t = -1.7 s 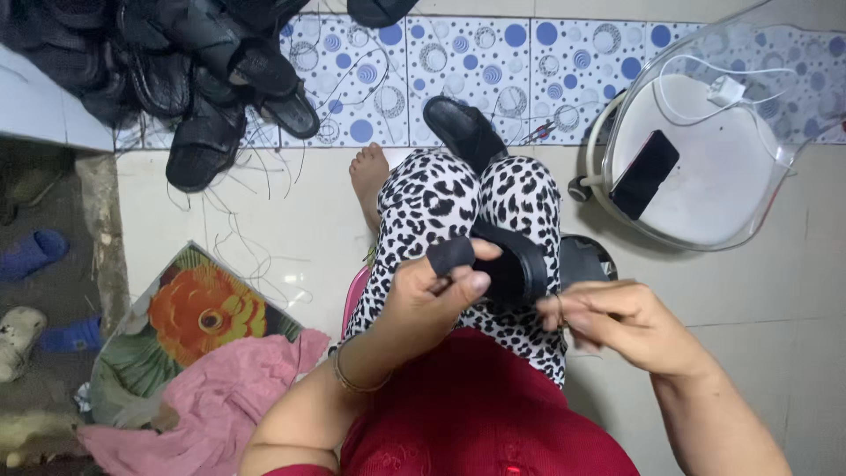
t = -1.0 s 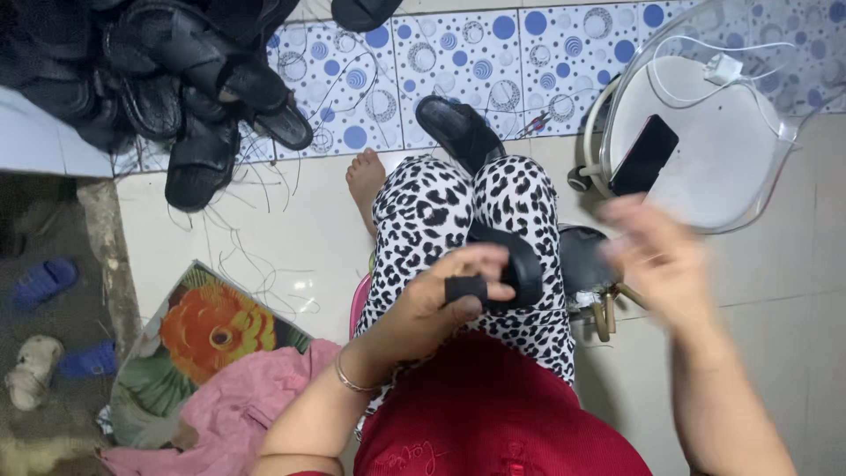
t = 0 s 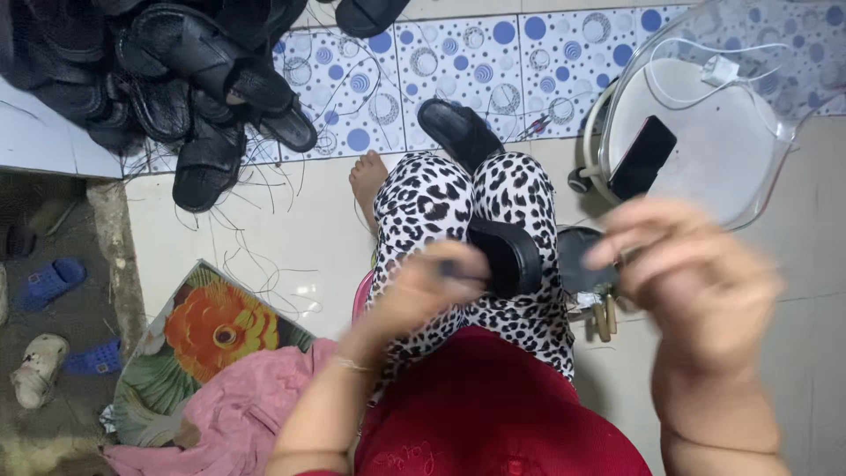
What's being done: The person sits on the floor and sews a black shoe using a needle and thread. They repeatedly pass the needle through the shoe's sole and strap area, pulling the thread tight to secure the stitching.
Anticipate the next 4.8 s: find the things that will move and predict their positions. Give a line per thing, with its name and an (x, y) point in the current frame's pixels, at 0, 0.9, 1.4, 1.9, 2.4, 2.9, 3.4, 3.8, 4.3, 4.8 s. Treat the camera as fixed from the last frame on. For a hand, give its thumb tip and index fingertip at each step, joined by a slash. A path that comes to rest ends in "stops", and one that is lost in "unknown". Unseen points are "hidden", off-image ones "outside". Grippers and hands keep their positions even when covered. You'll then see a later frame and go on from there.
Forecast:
black leather sandal: (505, 258) (505, 258) (516, 230) (505, 218) (506, 217) (510, 224) (511, 228) (511, 233) (514, 236) (509, 231)
wooden-handled sewing awl: hidden (617, 283) (563, 285) (559, 284) (548, 281) (539, 277) (540, 293) (531, 289) (540, 289) (541, 287)
left hand: (479, 288)/(476, 275) (434, 287)/(396, 311) (529, 302)/(516, 233) (535, 297)/(521, 229) (534, 297)/(525, 222) (524, 302)/(501, 249) (430, 282)/(423, 291) (418, 266)/(414, 271) (412, 261)/(414, 268) (413, 260)/(412, 268)
right hand: (661, 271)/(638, 291) (570, 280)/(610, 206) (597, 299)/(559, 282) (608, 305)/(560, 281) (566, 288)/(560, 287) (555, 287)/(552, 277) (554, 306)/(554, 298) (544, 300)/(549, 296) (545, 300)/(548, 288) (551, 298)/(549, 278)

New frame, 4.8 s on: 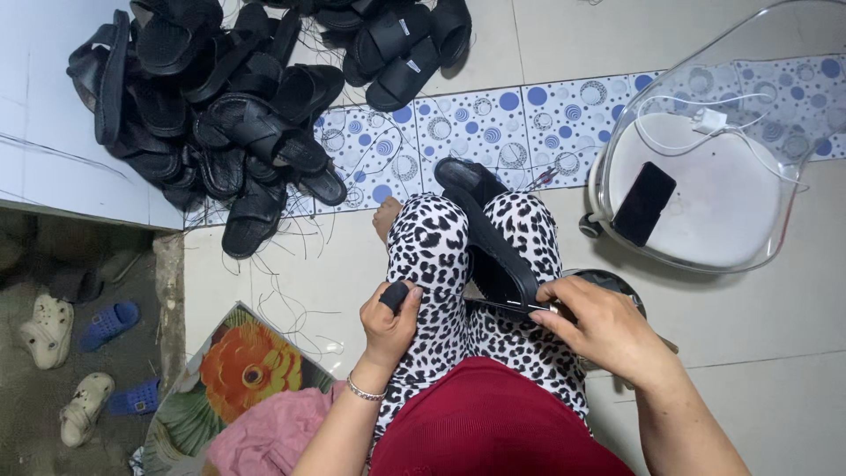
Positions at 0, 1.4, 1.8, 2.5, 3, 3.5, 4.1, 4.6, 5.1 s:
wooden-handled sewing awl: (531, 308) (529, 305) (525, 304) (528, 307) (528, 306) (529, 308) (525, 310) (540, 316) (593, 327)
thin black thread: (465, 300) (468, 297) (496, 303) (490, 307) (500, 307) (513, 307) hidden hidden hidden
left hand: (415, 285)/(416, 293) (389, 278)/(392, 283) (504, 322)/(492, 309) (488, 331)/(468, 340) (497, 373)/(496, 370) (490, 331)/(498, 323) (499, 318)/(503, 275) (513, 321)/(522, 272) (517, 311)/(507, 259)
right hand: (541, 317)/(538, 299) (537, 314)/(535, 295) (531, 313)/(536, 293) (530, 316)/(535, 297) (529, 316)/(534, 296) (533, 321)/(536, 296) (533, 328)/(533, 305) (560, 344)/(535, 311) (577, 335)/(562, 303)

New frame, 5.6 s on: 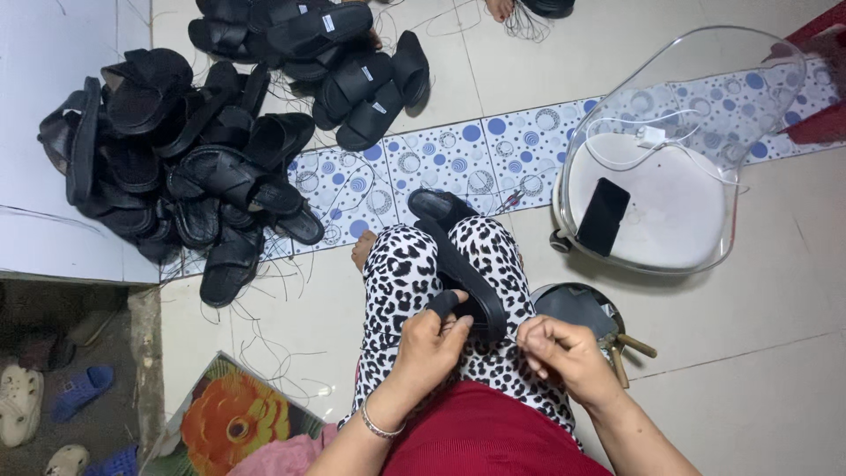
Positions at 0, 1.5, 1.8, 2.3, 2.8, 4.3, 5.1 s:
wooden-handled sewing awl: (539, 346) (706, 304) (545, 340) (549, 297) (560, 296) (496, 319) (577, 330)
thin black thread: (508, 337) hidden hidden (503, 319) hidden hidden (488, 324)
left hand: (467, 320)/(465, 298) (444, 366)/(422, 385) (410, 323)/(434, 327) (324, 268)/(353, 276) (328, 315)/(333, 311) (484, 344)/(471, 326) (465, 317)/(465, 288)
right hand: (529, 341)/(531, 358) (716, 276)/(724, 266) (523, 331)/(521, 303) (541, 279)/(540, 313) (553, 313)/(545, 264) (514, 325)/(502, 312) (568, 352)/(551, 319)

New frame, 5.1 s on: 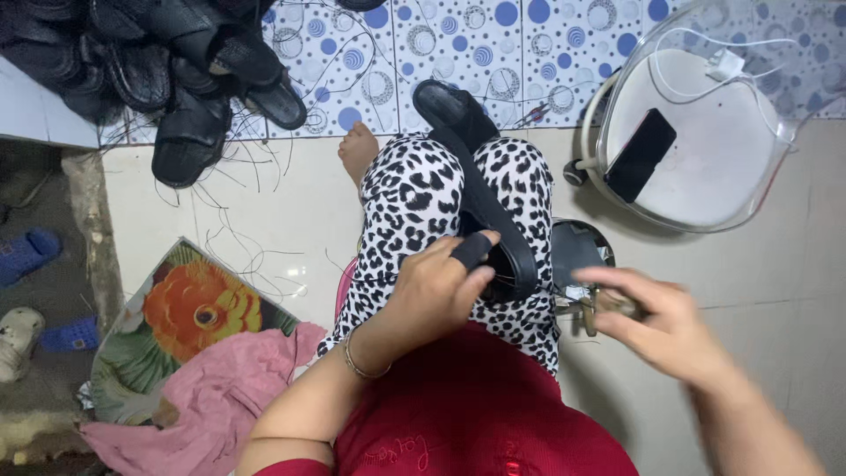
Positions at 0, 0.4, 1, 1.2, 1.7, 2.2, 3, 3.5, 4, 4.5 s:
black leather sandal: (492, 218) (490, 224) (490, 224) (490, 224) (487, 215) (485, 220) (485, 220) (473, 206) (480, 216) (489, 216)
wooden-handled sewing awl: (611, 301) (547, 311) (843, 252) (731, 243) (557, 307) (575, 262) (536, 275) (509, 275) (519, 273) (532, 280)
thin black thread: (509, 279) (501, 308) (515, 304) (519, 302) (530, 299) (537, 264) hidden hidden hidden hidden
left hand: (486, 269)/(492, 234) (486, 309)/(490, 280) (304, 242)/(297, 245) (405, 268)/(411, 253) (496, 292)/(493, 269) (483, 264)/(467, 275) (435, 262)/(413, 214) (515, 295)/(496, 224) (497, 320)/(500, 304) (506, 288)/(505, 276)
right hand: (593, 323)/(583, 283) (529, 317)/(511, 304) (836, 225)/(828, 224) (712, 228)/(720, 216) (542, 306)/(533, 309) (571, 237)/(564, 276) (571, 300)/(532, 267) (550, 286)/(533, 275) (531, 286)/(524, 261) (564, 300)/(538, 274)

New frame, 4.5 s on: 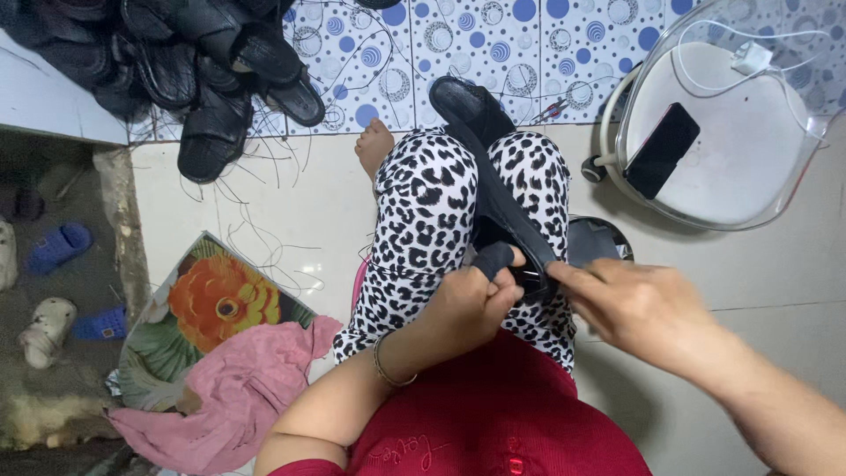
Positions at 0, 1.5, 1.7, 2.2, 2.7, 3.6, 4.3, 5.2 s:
black leather sandal: (502, 214) (500, 209) (500, 209) (500, 209) (501, 219) (506, 193) (516, 182) (491, 187)
wooden-handled sewing awl: (545, 279) hidden hidden hidden hidden hidden (550, 290) (504, 279)
left hand: (519, 286)/(518, 274) (379, 235)/(426, 228) (302, 197)/(342, 211) (528, 287)/(500, 246) (348, 308)/(365, 332) (329, 265)/(301, 260) (533, 305)/(520, 235) (510, 325)/(508, 307)
right hand: (577, 299)/(552, 273) (549, 294)/(537, 291) (564, 282)/(555, 297) (560, 276)/(541, 299) (520, 248)/(520, 214) (605, 251)/(612, 199) (588, 308)/(554, 290) (555, 315)/(534, 294)

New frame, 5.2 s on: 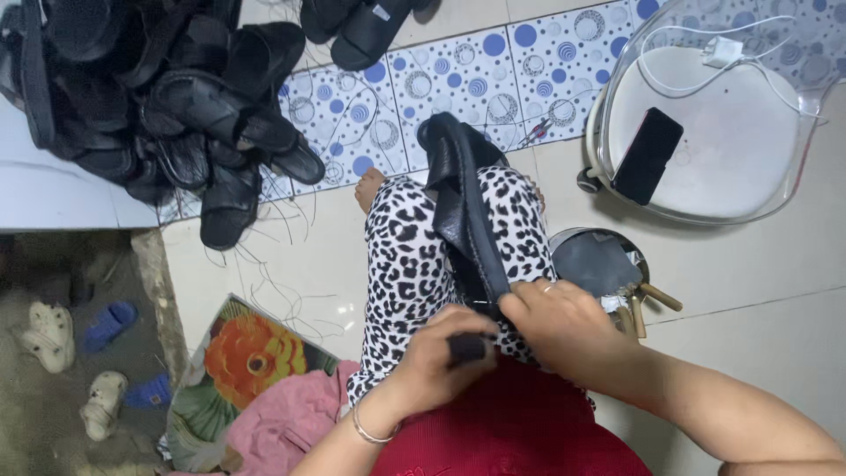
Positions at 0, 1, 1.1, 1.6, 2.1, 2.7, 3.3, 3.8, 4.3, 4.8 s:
black leather sandal: (463, 218) (460, 217) (457, 220) (457, 220) (457, 220) (457, 220) (457, 220) (457, 220) (453, 213) (449, 203)
wooden-handled sewing awl: (492, 303) (556, 308) (535, 331) (535, 309) (645, 280) (539, 306) (541, 283) (521, 283) (504, 298) (491, 292)
thin black thread: hidden (512, 304) (514, 317) (500, 302) hidden hidden (502, 286) hidden hidden hidden
left hand: (491, 350)/(486, 333) (468, 292)/(463, 263) (451, 292)/(451, 269) (418, 325)/(413, 290) (350, 308)/(355, 298) (506, 384)/(502, 372) (454, 291)/(446, 287) (297, 286)/(291, 301) (491, 323)/(453, 254) (495, 319)/(459, 259)
right hand: (547, 332)/(521, 315) (540, 310)/(546, 343) (536, 336)/(548, 361) (497, 304)/(501, 302) (633, 256)/(624, 265) (512, 305)/(503, 285) (525, 264)/(527, 295) (547, 311)/(513, 270) (526, 311)/(501, 296) (507, 298)/(506, 300)

